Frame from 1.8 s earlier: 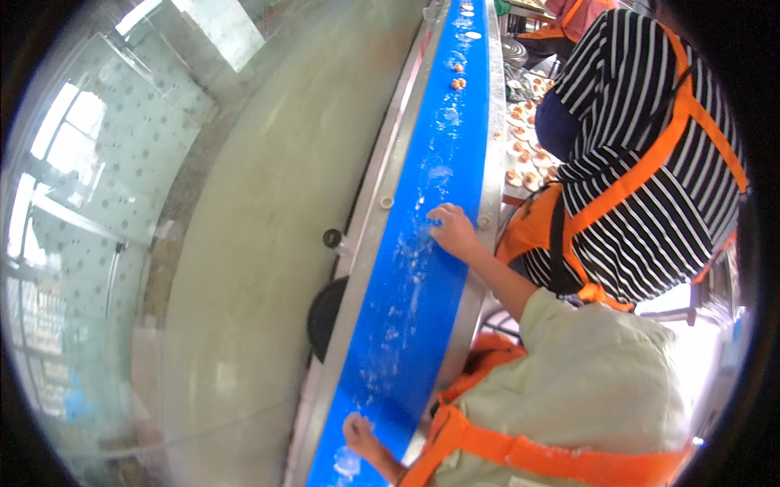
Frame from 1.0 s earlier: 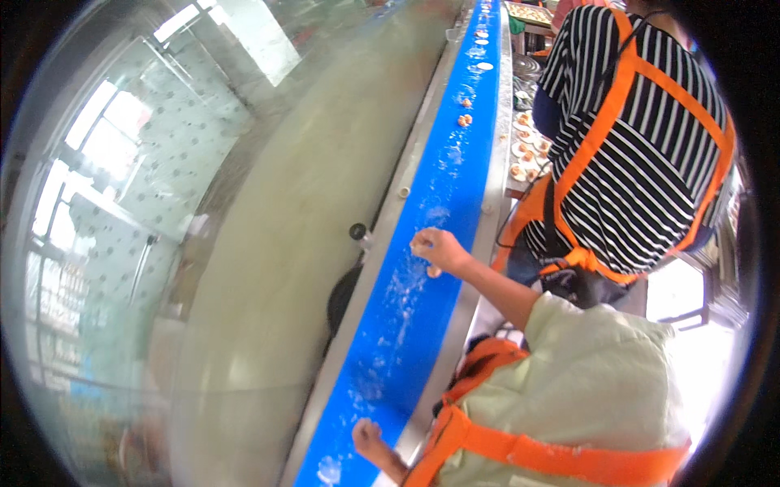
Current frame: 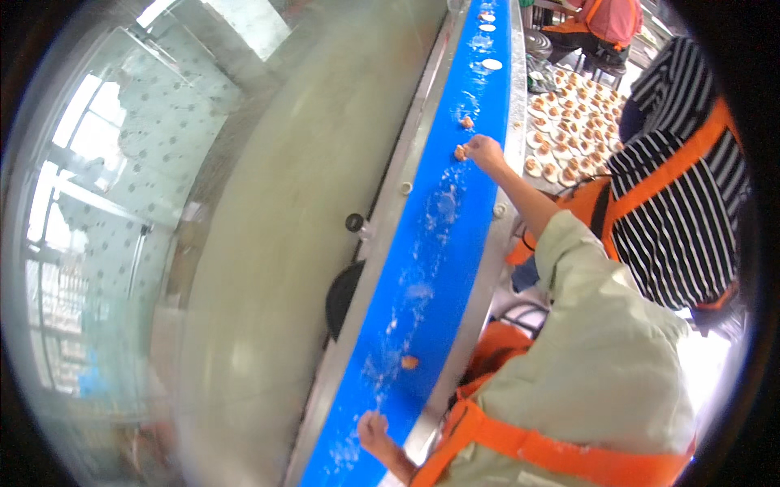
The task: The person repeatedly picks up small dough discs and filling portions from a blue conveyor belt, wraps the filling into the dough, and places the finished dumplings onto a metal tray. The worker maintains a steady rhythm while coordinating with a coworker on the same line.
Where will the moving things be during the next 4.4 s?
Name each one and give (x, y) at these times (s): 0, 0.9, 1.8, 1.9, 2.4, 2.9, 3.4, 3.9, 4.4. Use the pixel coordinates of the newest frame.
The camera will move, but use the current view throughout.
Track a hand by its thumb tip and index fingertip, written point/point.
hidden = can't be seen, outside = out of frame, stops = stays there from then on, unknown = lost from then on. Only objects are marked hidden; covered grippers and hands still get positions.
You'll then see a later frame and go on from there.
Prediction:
white dough disc: (491, 63) (485, 88) (465, 140) (433, 165) (347, 378) (362, 454) (349, 474) (357, 449) (367, 378)
white dough disc: (487, 27) (487, 27) (487, 27) (487, 27) (487, 27) (487, 27) (487, 27) (472, 101) (452, 178)
orange filling lump: (462, 153) (430, 329) (430, 329) (430, 329) (430, 329) (410, 354) (328, 449) stops
left hand: (377, 417)/(374, 413) (383, 363)/(377, 360) (381, 327)/(381, 325) (379, 308)/(379, 305) (352, 382)/(357, 372) (362, 450)/(365, 435) (362, 471)/(361, 455) (355, 459)/(353, 443) (360, 400)/(361, 385)
right hand: (467, 151)/(470, 146) (492, 101)/(491, 95) (475, 160)/(475, 151) (448, 190)/(443, 181) (385, 354)/(368, 328) (409, 360)/(405, 347) (385, 393)/(376, 382) (441, 177)/(437, 163) (454, 180)/(454, 169)

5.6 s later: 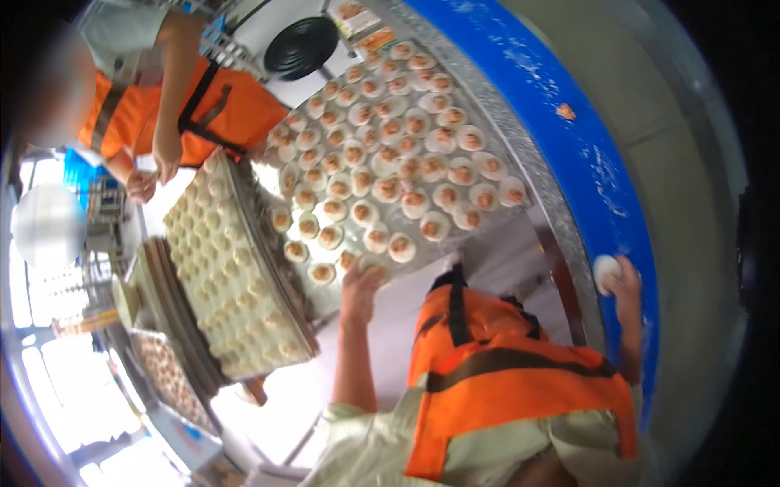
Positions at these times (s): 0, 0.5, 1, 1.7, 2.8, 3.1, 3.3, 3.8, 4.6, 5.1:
white dough disc: (372, 267) (331, 305) (310, 284) hidden hidden hidden hidden hidden hidden hidden
white dough disc: (606, 273) (345, 250) (331, 244) hidden hidden hidden hidden hidden hidden hidden
white dough disc: hidden hidden hidden (627, 326) (660, 372) (656, 410) (652, 432) (657, 448) (642, 448) (552, 445)
white dough disc: (641, 424) (641, 424) (641, 424) (641, 424) (641, 424) (641, 424) (641, 424) (641, 424) (635, 423) (587, 421)
left hand: (381, 270)/(377, 254) (336, 307)/(319, 302) (319, 282)/(303, 274) (594, 271)/(598, 260) (603, 310)/(607, 297) (614, 338)/(621, 319) (607, 361)/(609, 348) (629, 393)/(635, 379) (615, 414)/(622, 402) (527, 427)/(530, 414)
right hand: (607, 281)/(609, 261) (347, 256)/(345, 245) (327, 228)/(330, 221) (629, 325)/(634, 321) (615, 314)/(619, 305) (606, 333)/(617, 319) (610, 372)/(622, 360) (631, 406)/(636, 402) (631, 419)/(635, 419) (580, 420)/(586, 409)

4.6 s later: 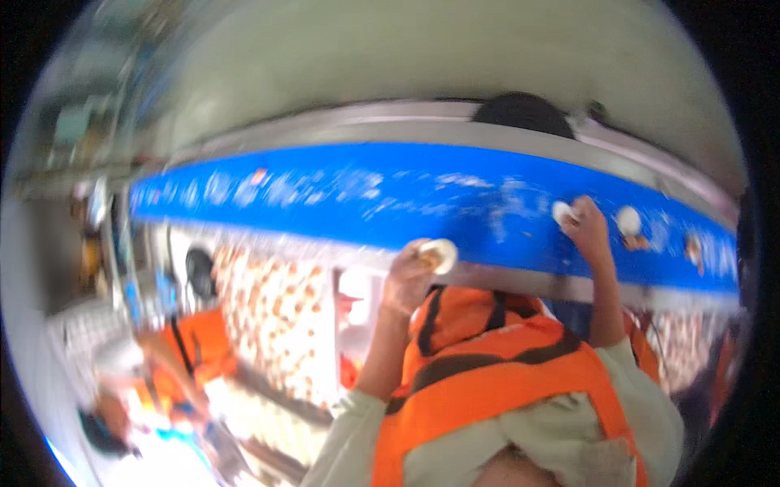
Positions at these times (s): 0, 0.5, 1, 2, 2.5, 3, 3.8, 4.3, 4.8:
white dough disc: (436, 256) (344, 356) (306, 397) hidden hidden hidden hidden hidden hidden
white dough disc: (564, 214) (342, 313) (297, 349) hidden hidden hidden hidden hidden hidden
white dough disc: (628, 220) (628, 220) (592, 225) (515, 235) (504, 234) (507, 251) (529, 332) (515, 379) (528, 404)
orange filling lump: (636, 242) (636, 242) (600, 245) (518, 251) (507, 261) (562, 287) (607, 305) (600, 316) (600, 316)
left hand: (418, 262)/(419, 238) (342, 364)/(339, 349) (304, 401)/(302, 391) (289, 372)/(285, 372) (490, 238)/(483, 218) (503, 242)/(497, 228) (526, 336)/(523, 313) (504, 385)/(505, 364) (520, 413)/(516, 395)
right hand: (561, 216)/(570, 207) (361, 317)/(352, 300) (310, 342)/(305, 341) (512, 241)/(516, 225) (519, 268)/(523, 254) (556, 276)/(552, 259) (558, 282)/(560, 274) (611, 272)/(617, 255) (608, 283)/(609, 258)

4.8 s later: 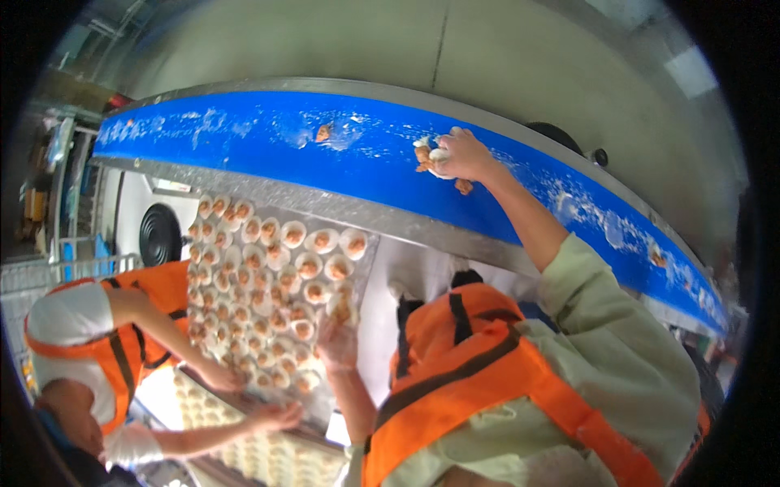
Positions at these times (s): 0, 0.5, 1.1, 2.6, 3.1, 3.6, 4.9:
white dough disc: (342, 309) (370, 330) (387, 397) hidden hidden hidden hidden
white dough disc: (439, 162) (458, 129) (508, 135) hidden hidden hidden hidden
white dough disc: hidden hidden hidden (607, 212) (607, 212) (610, 216) (553, 335)
left hand: (333, 320)/(330, 299) (366, 335)/(361, 321) (386, 402)/(375, 389) (364, 375)/(380, 366) (586, 214)/(583, 192) (602, 216)/(606, 210) (555, 331)/(548, 319)
right hand: (442, 172)/(442, 146) (455, 130)/(441, 116) (506, 125)/(485, 116) (514, 300)/(509, 297) (631, 233)/(633, 223) (624, 234)/(627, 225) (686, 293)/(686, 292)

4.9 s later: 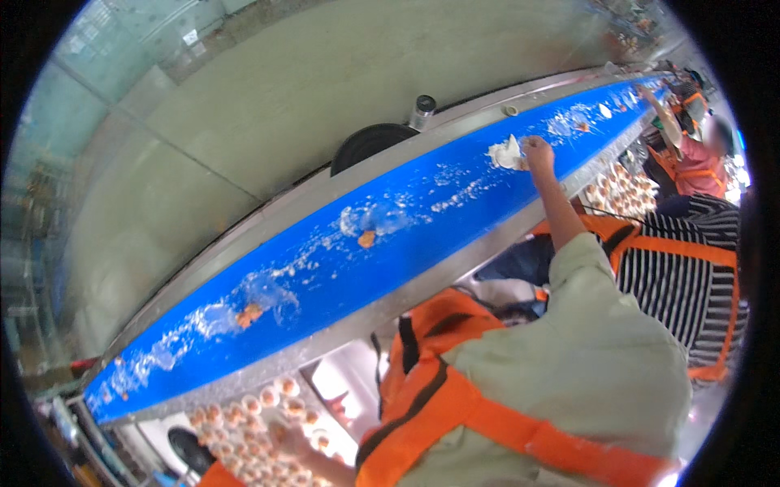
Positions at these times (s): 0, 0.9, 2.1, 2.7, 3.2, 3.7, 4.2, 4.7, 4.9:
white dough disc: (278, 426) (358, 430) (433, 486) hidden hidden hidden hidden hidden hidden
white dough disc: (507, 153) (492, 144) (408, 477) hidden hidden hidden hidden hidden hidden
white dough disc: hidden hidden hidden (578, 121) (578, 121) (558, 124) (560, 124) (564, 118) (565, 116)
orange filling lump: hidden hidden hidden hidden (602, 109) (602, 109) (584, 110) (567, 114) (558, 117)
left hand: (275, 423)/(267, 416) (342, 446)/(336, 433) (433, 486)/outside (409, 478)/(401, 477) (423, 286)/(415, 280) (538, 138)/(530, 131) (552, 132)/(544, 130) (561, 111)/(560, 111) (560, 124)/(551, 119)
right hand: (518, 146)/(519, 145) (494, 148)/(489, 142) outside (394, 419)/(393, 412) (551, 155)/(548, 154) (557, 125)/(555, 123) (584, 112)/(584, 98) (565, 122)/(557, 104) (577, 93)/(575, 84)

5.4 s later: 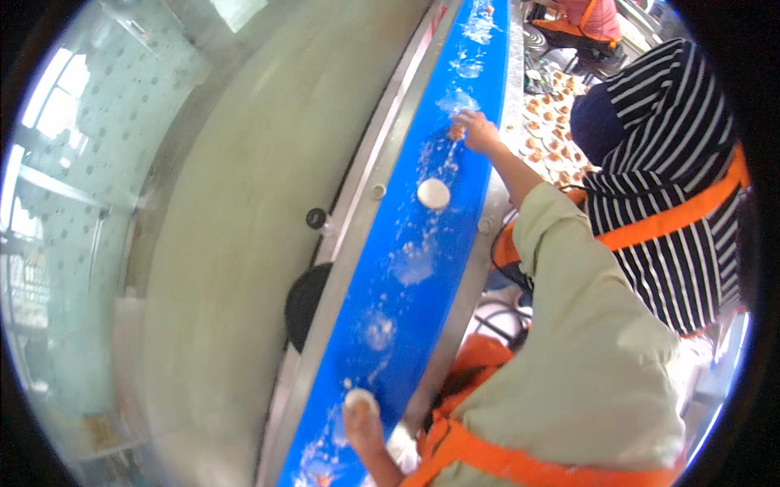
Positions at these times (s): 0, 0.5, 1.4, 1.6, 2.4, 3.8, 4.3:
white dough disc: (361, 404) (362, 407) (371, 434) (373, 437) (374, 472) outside outside
white dough disc: (433, 194) (433, 194) (397, 294) (393, 308) (340, 370) outside hidden
orange filling lump: (360, 408) (360, 411) (372, 435) (374, 439) (379, 471) outside outside
orange filling lump: (456, 131) (451, 158) (364, 348) (358, 367) (296, 452) hidden hidden
left hand: (361, 406)/(353, 398) (365, 413)/(353, 400) (377, 439)/(366, 422) (378, 441)/(368, 423) (385, 474)/(373, 463) outside outside
right hand: (455, 132)/(451, 121) (449, 154)/(459, 148) (399, 302)/(385, 292) (396, 320)/(379, 304) (333, 390)/(321, 378) outside outside

